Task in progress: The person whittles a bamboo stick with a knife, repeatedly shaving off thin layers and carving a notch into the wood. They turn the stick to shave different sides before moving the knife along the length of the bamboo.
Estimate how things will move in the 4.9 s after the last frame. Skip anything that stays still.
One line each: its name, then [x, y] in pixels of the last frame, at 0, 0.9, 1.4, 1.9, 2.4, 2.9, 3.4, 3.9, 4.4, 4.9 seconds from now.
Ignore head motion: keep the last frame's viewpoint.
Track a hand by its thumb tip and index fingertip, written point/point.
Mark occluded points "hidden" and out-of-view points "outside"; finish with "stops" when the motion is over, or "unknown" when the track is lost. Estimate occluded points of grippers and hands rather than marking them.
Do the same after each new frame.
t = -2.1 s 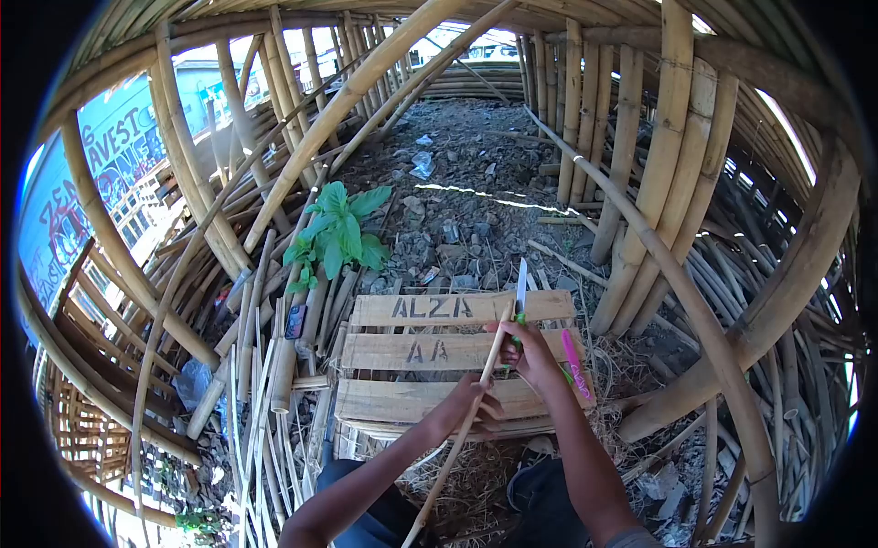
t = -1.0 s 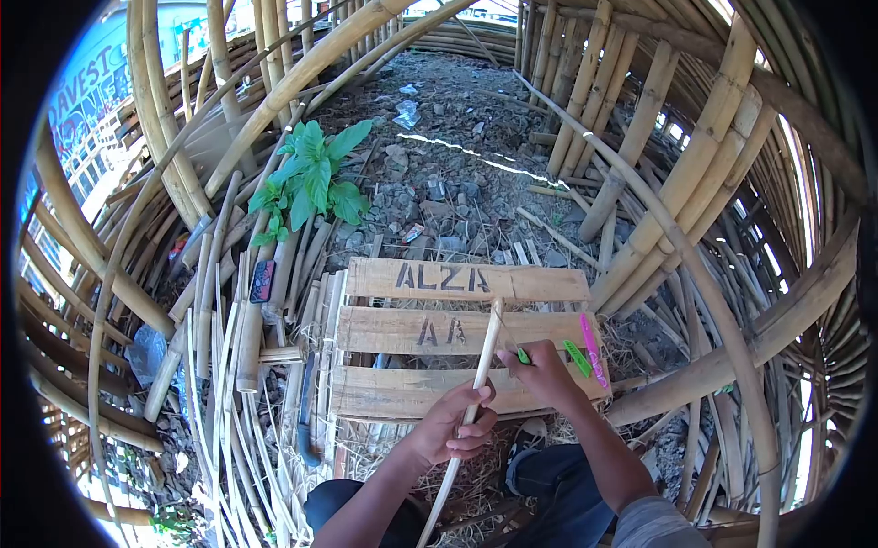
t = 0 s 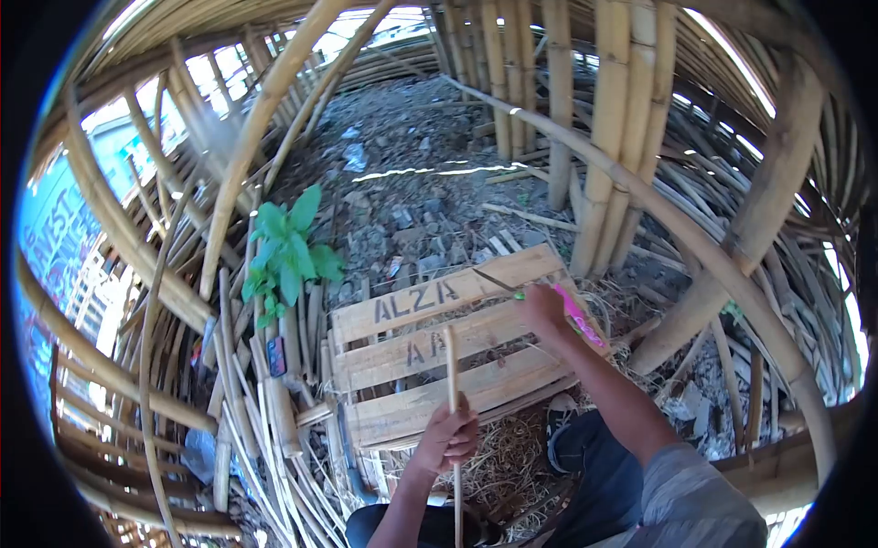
thin pale bamboo stick: [456, 432] [455, 423] [451, 428] [443, 430] [451, 430] [449, 426] [446, 428] [448, 426] [442, 427] [438, 427]
green-handled knife: [512, 290] [460, 364] [459, 359] [456, 360] [466, 341] [451, 383] [456, 354] [454, 378] stops
left hand: [474, 412]/[462, 418] [468, 393]/[458, 398] [464, 399]/[454, 403] [456, 398]/[447, 402] [466, 397]/[453, 402] [463, 398]/[452, 405] [458, 399]/[448, 405] [461, 397]/[450, 400] [456, 398]/[443, 404] [453, 399]/[443, 405]
right hand: [515, 297]/[527, 302] [477, 367]/[487, 364] [470, 365]/[480, 362] [469, 364]/[480, 362] [473, 348]/[479, 345] [463, 383]/[471, 381] [470, 359]/[479, 356] [467, 382]/[476, 378] [462, 383]/[466, 375] [459, 382]/[469, 376]

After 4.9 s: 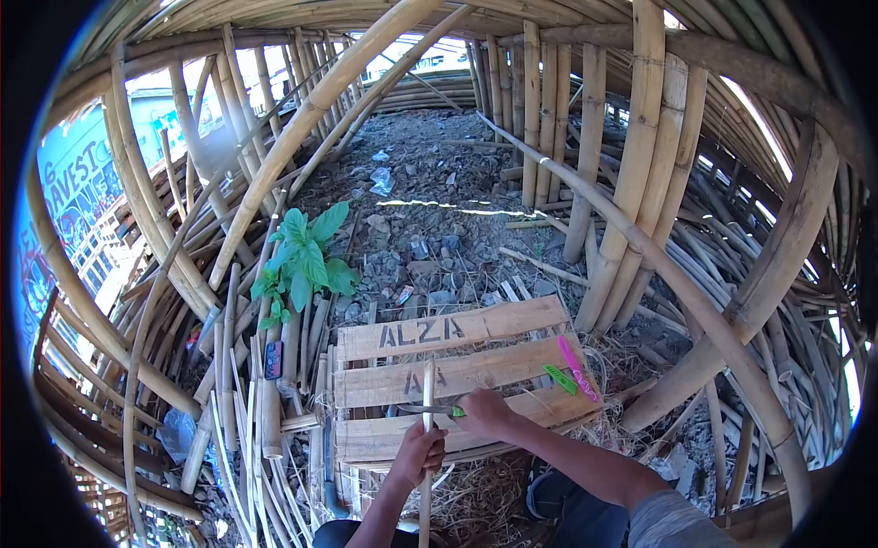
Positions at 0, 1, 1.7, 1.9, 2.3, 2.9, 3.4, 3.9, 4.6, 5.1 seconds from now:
green-handled knife: [446, 410] [472, 377] [458, 403] [457, 400] [457, 400] [455, 403] [456, 406] [448, 414] [464, 379] [466, 385]
right hand: [453, 416]/[463, 411] [471, 386]/[484, 384] [460, 411]/[472, 407] [460, 409]/[471, 405] [458, 407]/[469, 403] [452, 409]/[462, 407] [459, 409]/[471, 407] [454, 416]/[466, 416] [469, 385]/[479, 382] [467, 395]/[478, 395]

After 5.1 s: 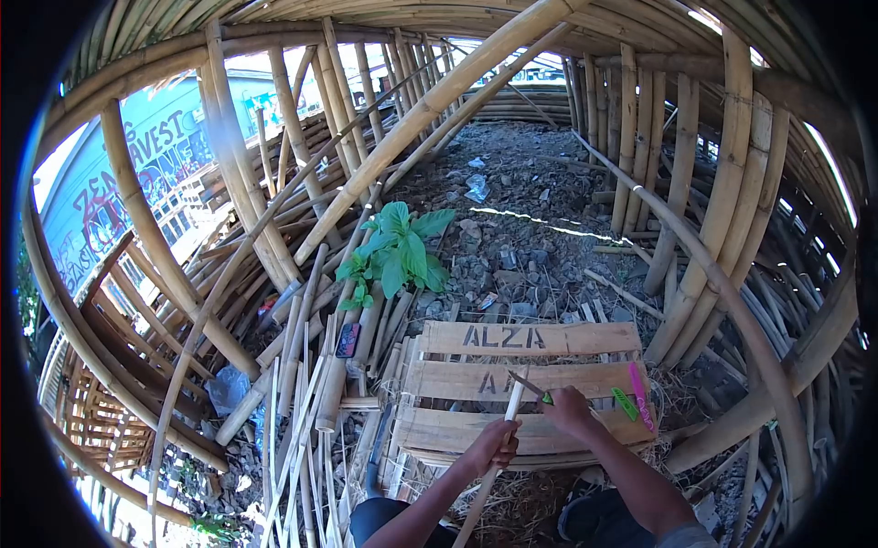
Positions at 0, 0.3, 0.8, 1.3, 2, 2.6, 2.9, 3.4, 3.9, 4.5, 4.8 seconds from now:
thin pale bamboo stick: [495, 463] [495, 461] [499, 463] [497, 466] [504, 491] [487, 481] [489, 478] [486, 474] [491, 476] [507, 476] [510, 470]
green-handled knife: [539, 393] [531, 399] [534, 401] [531, 402] [579, 366] [554, 391] [528, 413] [528, 400] [529, 398] [601, 358] [543, 408]
left hand: [517, 419]/[510, 435] [519, 424]/[511, 434] [523, 435]/[515, 436] [525, 434]/[517, 436] [534, 464]/[526, 467] [519, 435]/[508, 437] [513, 438]/[505, 440] [513, 441]/[506, 445] [522, 441]/[514, 441] [538, 448]/[527, 448] [538, 443]/[526, 444]
right hand: [538, 403]/[547, 405] [531, 406]/[539, 407] [536, 410]/[543, 410] [536, 409]/[542, 408] [587, 375]/[591, 380] [548, 396]/[561, 405] [535, 418]/[547, 420] [539, 405]/[540, 404] [545, 404]/[547, 403] [600, 365]/[611, 372] [551, 408]/[562, 406]

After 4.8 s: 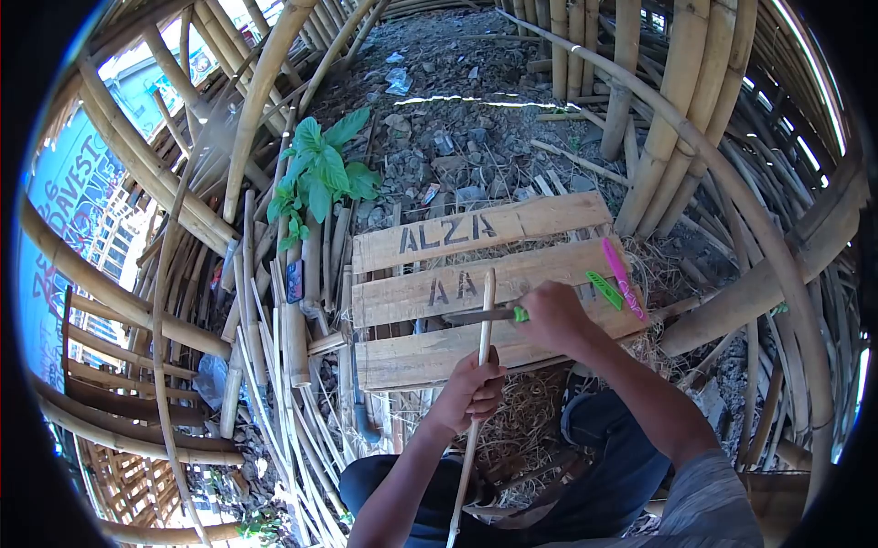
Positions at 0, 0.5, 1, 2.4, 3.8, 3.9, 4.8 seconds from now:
thin pale bamboo stick: [477, 407] [473, 412] [477, 413] [470, 418] [476, 436] [478, 437] [471, 428]
green-handled knife: [505, 315] [487, 335] [585, 231] [500, 346] [527, 338] [526, 338] [535, 305]
right hand: [513, 314]/[527, 309] [505, 336]/[508, 329] [582, 244]/[596, 251] [505, 352]/[517, 351] [526, 348]/[539, 347] [523, 348]/[533, 346] [535, 309]/[546, 313]

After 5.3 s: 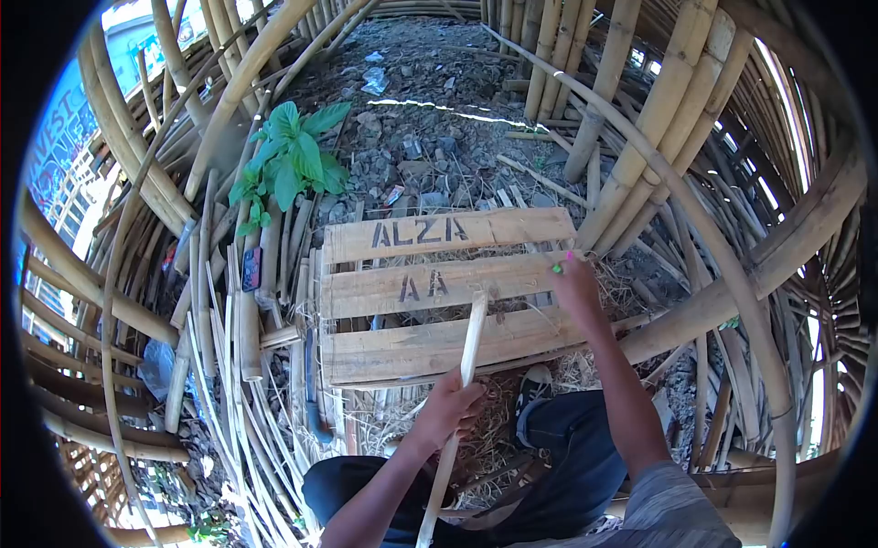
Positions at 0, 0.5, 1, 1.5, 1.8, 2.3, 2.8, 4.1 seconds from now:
green-handled knife: [551, 264] [478, 319] [579, 259] [476, 324] [473, 324] [477, 291] [616, 232] [474, 340]
left hand: [487, 388]/[476, 393] [479, 377]/[469, 378] [481, 390]/[467, 394] [487, 378]/[477, 379] [476, 378]/[470, 378] [482, 366]/[471, 365] [492, 403]/[480, 407] [473, 365]/[467, 380]
right hand: [546, 270]/[556, 279] [493, 321]/[501, 319] [576, 263]/[581, 274] [494, 331]/[501, 328] [493, 328]/[498, 328] [502, 295]/[504, 297] [623, 232]/[626, 242] [483, 345]/[488, 344]

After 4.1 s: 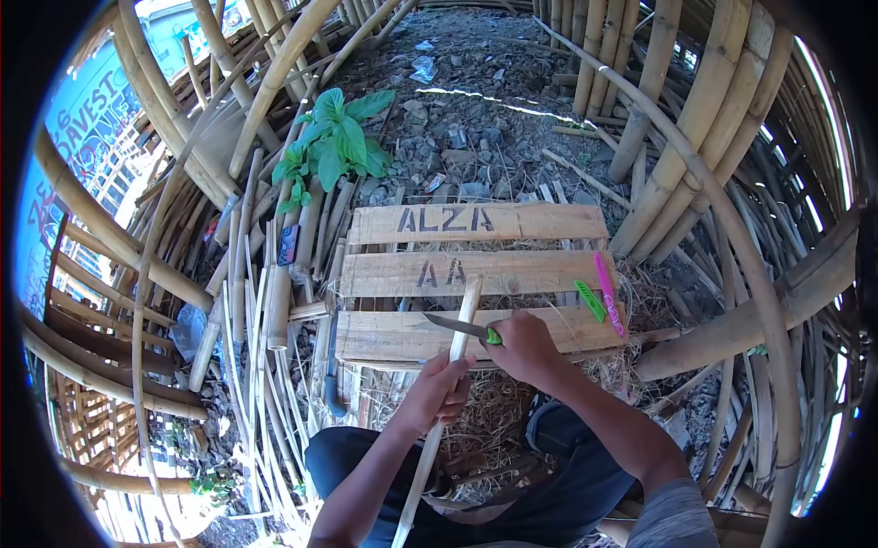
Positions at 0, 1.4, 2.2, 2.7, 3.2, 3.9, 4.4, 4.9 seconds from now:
green-handled knife: [480, 332] [491, 319] [481, 324] [506, 284] [472, 329] [506, 294] [490, 296] [469, 323]
right hand: [488, 338]/[495, 338] [491, 327]/[507, 326] [488, 326]/[502, 326] [517, 289]/[515, 276] [476, 338]/[488, 338] [517, 290]/[515, 287] [500, 304]/[509, 306] [495, 320]/[508, 318]

